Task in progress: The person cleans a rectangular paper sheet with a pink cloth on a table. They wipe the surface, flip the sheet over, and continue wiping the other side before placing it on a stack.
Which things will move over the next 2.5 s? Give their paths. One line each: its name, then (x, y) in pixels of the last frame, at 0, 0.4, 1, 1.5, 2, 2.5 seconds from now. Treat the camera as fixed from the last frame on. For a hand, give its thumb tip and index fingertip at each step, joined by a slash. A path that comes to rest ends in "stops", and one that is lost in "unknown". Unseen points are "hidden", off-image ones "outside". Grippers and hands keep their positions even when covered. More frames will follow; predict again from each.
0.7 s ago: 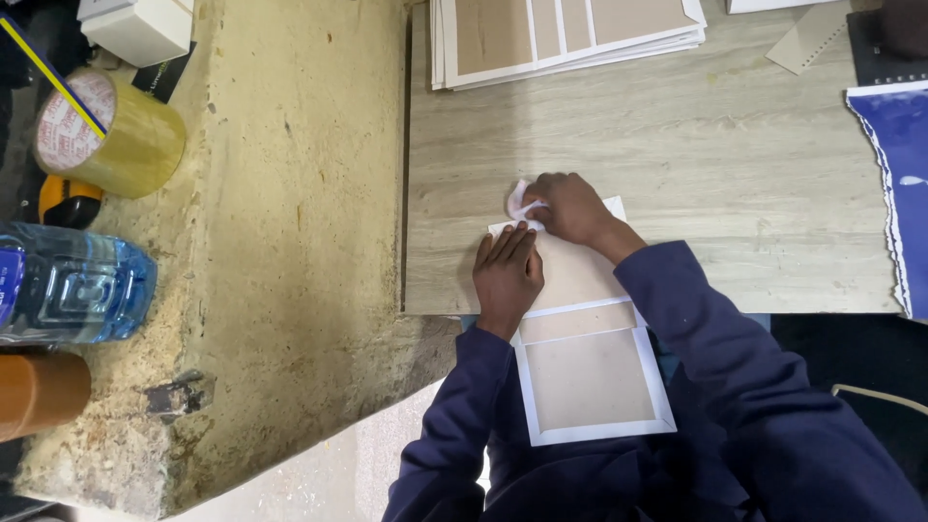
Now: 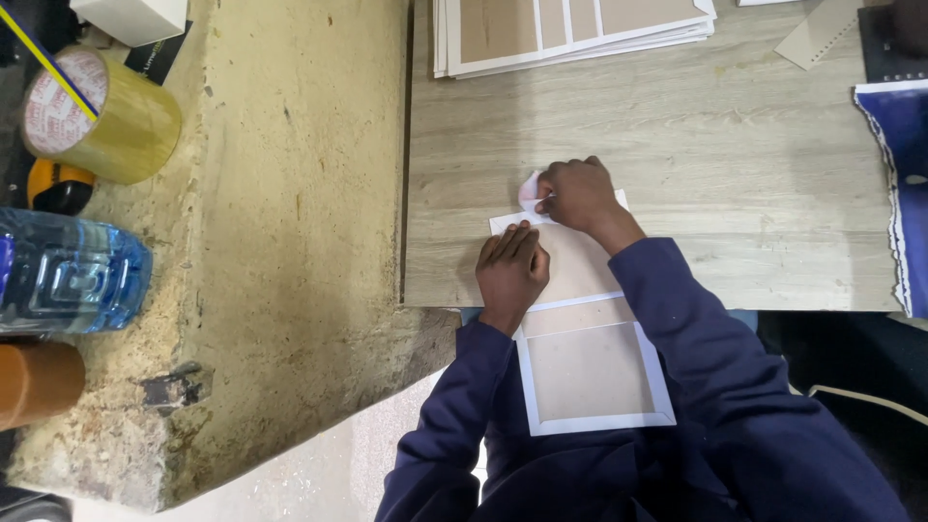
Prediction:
white-bordered cardboard sheet: (580, 313) (580, 313) (580, 313) (586, 327) (453, 208) (593, 185)
pink cloth: (534, 194) (503, 206) (695, 190) (688, 191) (690, 192) (817, 164)
left hand: (532, 242)/(538, 233) (531, 252)/(535, 255) (470, 308)/(475, 349) (535, 305)/(525, 299) (495, 259)/(437, 201) (561, 255)/(534, 214)
right hand: (541, 206)/(544, 201) (497, 227)/(514, 212) (684, 183)/(709, 193) (682, 186)/(702, 194) (684, 190)/(704, 201) (862, 159)/(838, 155)

